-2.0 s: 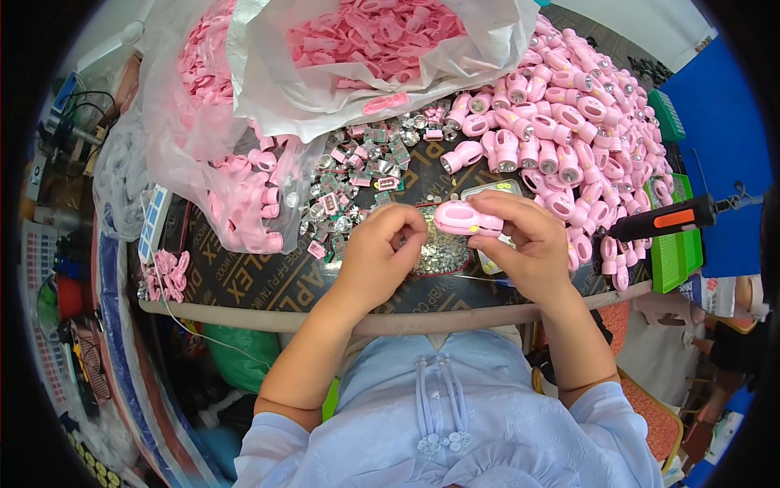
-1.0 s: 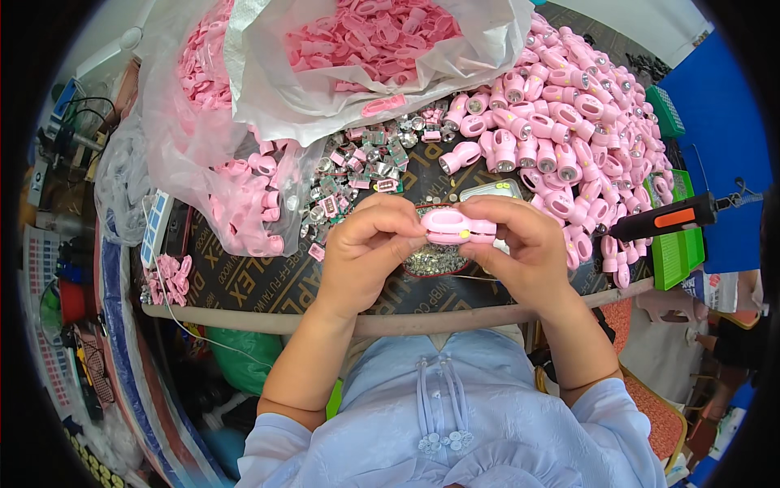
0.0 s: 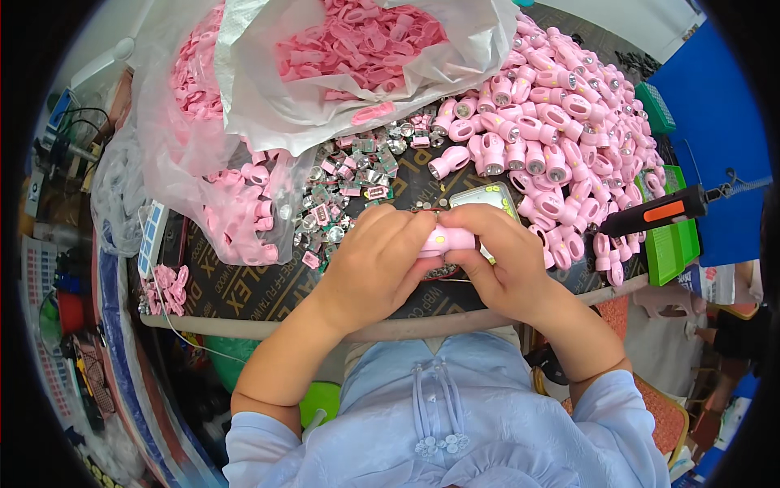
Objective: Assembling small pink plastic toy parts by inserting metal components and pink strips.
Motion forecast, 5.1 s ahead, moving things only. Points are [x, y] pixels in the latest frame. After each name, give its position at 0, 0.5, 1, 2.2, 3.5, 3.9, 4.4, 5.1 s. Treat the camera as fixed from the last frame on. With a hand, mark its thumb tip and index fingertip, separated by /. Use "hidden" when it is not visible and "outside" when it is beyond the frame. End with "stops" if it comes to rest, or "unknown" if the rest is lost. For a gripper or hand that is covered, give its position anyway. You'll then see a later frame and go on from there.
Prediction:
pink toy flashlight: [441, 240] [426, 229] [425, 240] hidden hidden hidden hidden hidden
LED circuit module with pink battery holder: hidden hidden hidden [343, 236] [405, 222] [416, 244] [430, 235] [423, 234]
left hand: [430, 261]/[436, 219] [410, 214]/[428, 235] [423, 254]/[419, 224] [352, 236]/[345, 220] [399, 240]/[388, 213] [396, 254]/[398, 227] [259, 174]/[268, 162] [373, 231]/[384, 217]
right hand: [451, 254]/[447, 217] [440, 204]/[436, 215] [440, 252]/[435, 223] [528, 113]/[524, 92] [412, 228]/[400, 202] [421, 246]/[411, 223] [442, 234]/[424, 228] [440, 232]/[421, 212]

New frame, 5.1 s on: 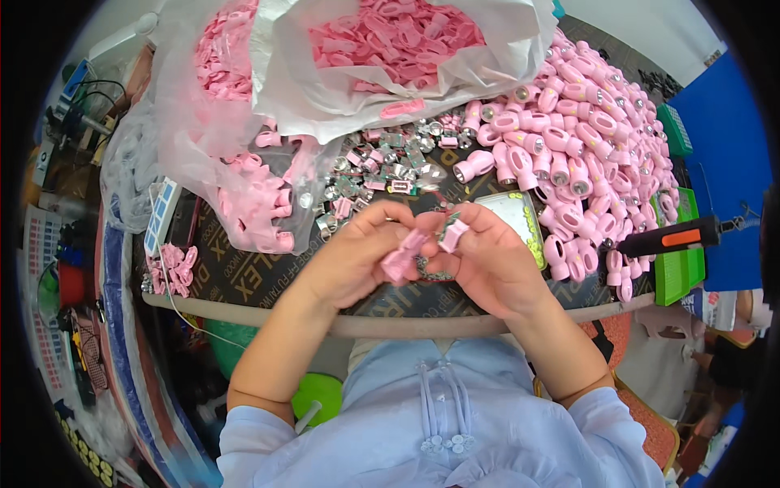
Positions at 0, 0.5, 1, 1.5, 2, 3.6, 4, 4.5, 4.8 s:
LED circuit module with pink battery holder: [452, 234] [444, 246] [434, 253] [435, 252] [437, 251] [416, 251] [410, 253] stops
pink flashlight shell half: [403, 256] [432, 259] [428, 262] [429, 261] [433, 260] [425, 248] [420, 250] [415, 244] [418, 244]
left hand: [400, 226]/[411, 214] [419, 246]/[435, 241] [418, 242]/[434, 254] [414, 248]/[428, 253] [414, 241]/[438, 239] [421, 261]/[429, 238] [421, 252]/[425, 243] stops
right hand: [470, 233]/[452, 212] [455, 250]/[448, 231] [443, 265]/[433, 241] [442, 271]/[432, 238] [449, 268]/[440, 237] [456, 266]/[455, 258] [458, 241]/[456, 244] [445, 252]/[451, 243] [441, 247]/[448, 244]

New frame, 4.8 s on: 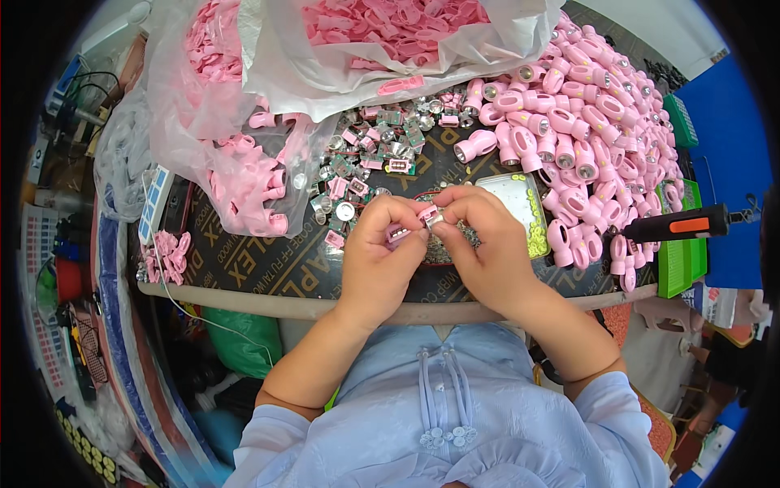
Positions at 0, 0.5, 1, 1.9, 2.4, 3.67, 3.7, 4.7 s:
LED circuit module with pink battery holder: [403, 231] [397, 226] [405, 216] [429, 219] [431, 220] [439, 221] [441, 223] [429, 216]
pink flashlight shell half: [414, 226] [407, 224] [411, 216] [436, 223] [438, 224] [445, 227] [447, 228] [435, 223]
left hand: [424, 233]/[416, 227] [426, 230]/[410, 221] [419, 223]/[411, 207] [432, 235]/[428, 204] [433, 236]/[431, 206] [437, 235]/[436, 208] [437, 237]/[438, 209] [423, 236]/[427, 203]
right hand: [439, 229]/[447, 226] [457, 210]/[448, 205] [513, 213]/[513, 207] [520, 226]/[522, 223] [524, 247]/[514, 243] [491, 234]/[488, 224] [487, 236]/[485, 226] [463, 243]/[451, 228]

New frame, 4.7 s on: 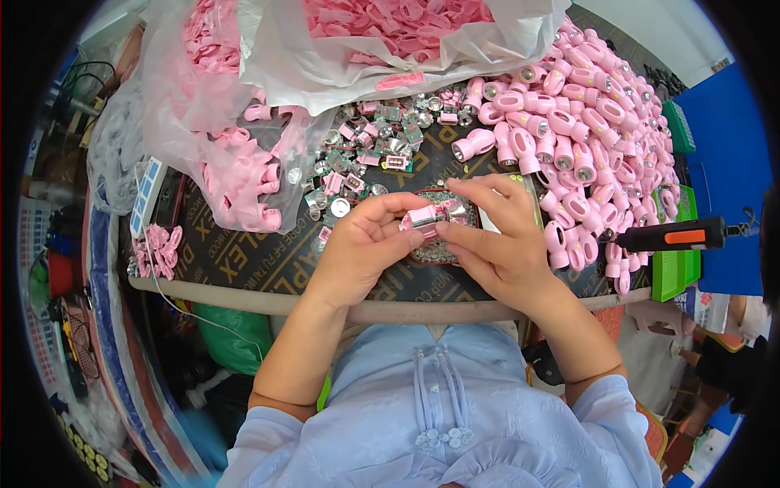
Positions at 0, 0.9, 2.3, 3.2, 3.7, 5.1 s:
LED circuit module with pink battery holder: [425, 216] [398, 217] [400, 218] [397, 215] [395, 214] hidden
pink flashlight shell half: [431, 223] [401, 224] [404, 226] [403, 223] [401, 221] [419, 230]
small yellow button: hidden [409, 231] [412, 233] [409, 230] [408, 229] [428, 231]
pink flashlight cover half: hidden hidden hidden [411, 72] [407, 55] [420, 216]
handful of pink shell halves: hidden [430, 49] [388, 67] [387, 81] stops
left hand: [418, 235]/[424, 202] [396, 246]/[393, 203] [400, 244]/[398, 203] unknown
right hand: [460, 244]/[448, 228] [432, 59]/[431, 45] [402, 59]/[402, 57] [403, 75]/[410, 61] [409, 71]/[414, 49] [436, 248]/[429, 200]

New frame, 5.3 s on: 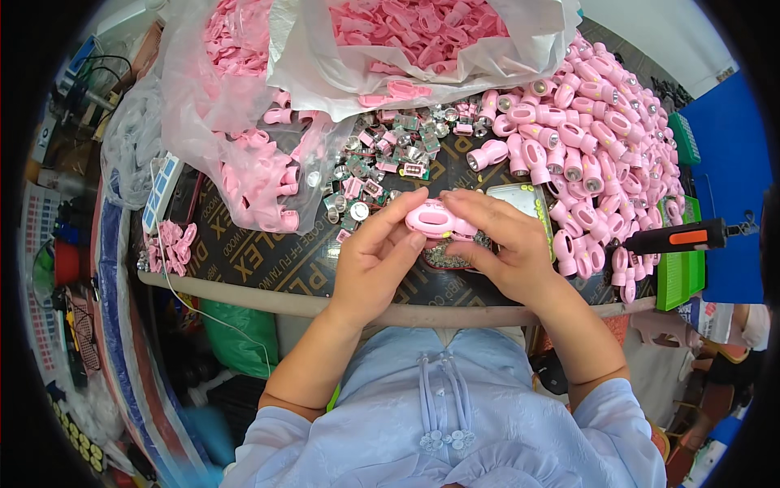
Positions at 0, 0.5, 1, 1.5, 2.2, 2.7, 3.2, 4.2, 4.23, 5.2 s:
pink flashlight shell half: [439, 233] [430, 236] [426, 237] [435, 239] [422, 240] [427, 236] [427, 231] [430, 237] [430, 237] [439, 239]
small yellow button: [447, 234] [438, 237] [435, 235] [445, 239] [425, 245] [436, 241] [436, 237] [439, 240] [438, 240] [449, 241]
pink flashlight cover half: [440, 220] [431, 222] [426, 220] [435, 223] [424, 227] [429, 222] [431, 216] [432, 225] [431, 225] [439, 227]
left hand: [419, 237]/[420, 191] [412, 238]/[416, 196] [406, 236]/[407, 192] [415, 241]/[415, 196] [400, 240]/[402, 193] [408, 247]/[405, 196] [410, 242]/[406, 186] [412, 241]/[414, 203] [411, 241]/[413, 203] [419, 238]/[426, 200]
right hand: [451, 253]/[447, 201] [443, 259]/[439, 207] [439, 247]/[436, 202] [443, 254]/[438, 201] [446, 258]/[438, 217] [456, 243]/[451, 206] [459, 230]/[453, 202] [445, 254]/[446, 210] [444, 253]/[444, 211] [443, 246]/[439, 207]

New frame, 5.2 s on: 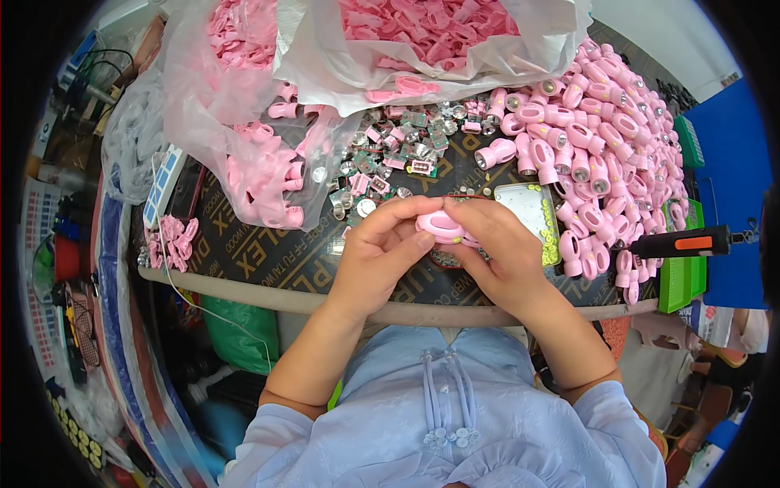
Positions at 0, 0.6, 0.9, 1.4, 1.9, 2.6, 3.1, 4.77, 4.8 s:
pink flashlight shell half: [447, 238] [500, 217] [510, 218] [495, 228] [493, 224] [488, 242] [465, 219] hidden hidden
small yellow button: [457, 240] [511, 217] [519, 219] [501, 227] [500, 224] [485, 235] hidden hidden hidden
pink flashlight cover half: [447, 226] [505, 203] [514, 206] [499, 217] [495, 213] [491, 230] [460, 212] hidden hidden
left hand: [427, 237]/[434, 199] [452, 233]/[455, 226] [457, 233]/[459, 233] [446, 214]/[454, 208] [449, 217]/[456, 207] [460, 250]/[489, 206] [439, 195]/[467, 230] [413, 173]/[417, 163] [414, 174]/[419, 164]
right hand: [450, 245]/[447, 206] [496, 232]/[504, 187] [507, 230]/[516, 187] [495, 238]/[500, 196] [492, 234]/[497, 194] [491, 252]/[499, 214] [490, 231]/[478, 171] [490, 205]/[486, 190] [483, 204]/[480, 190]

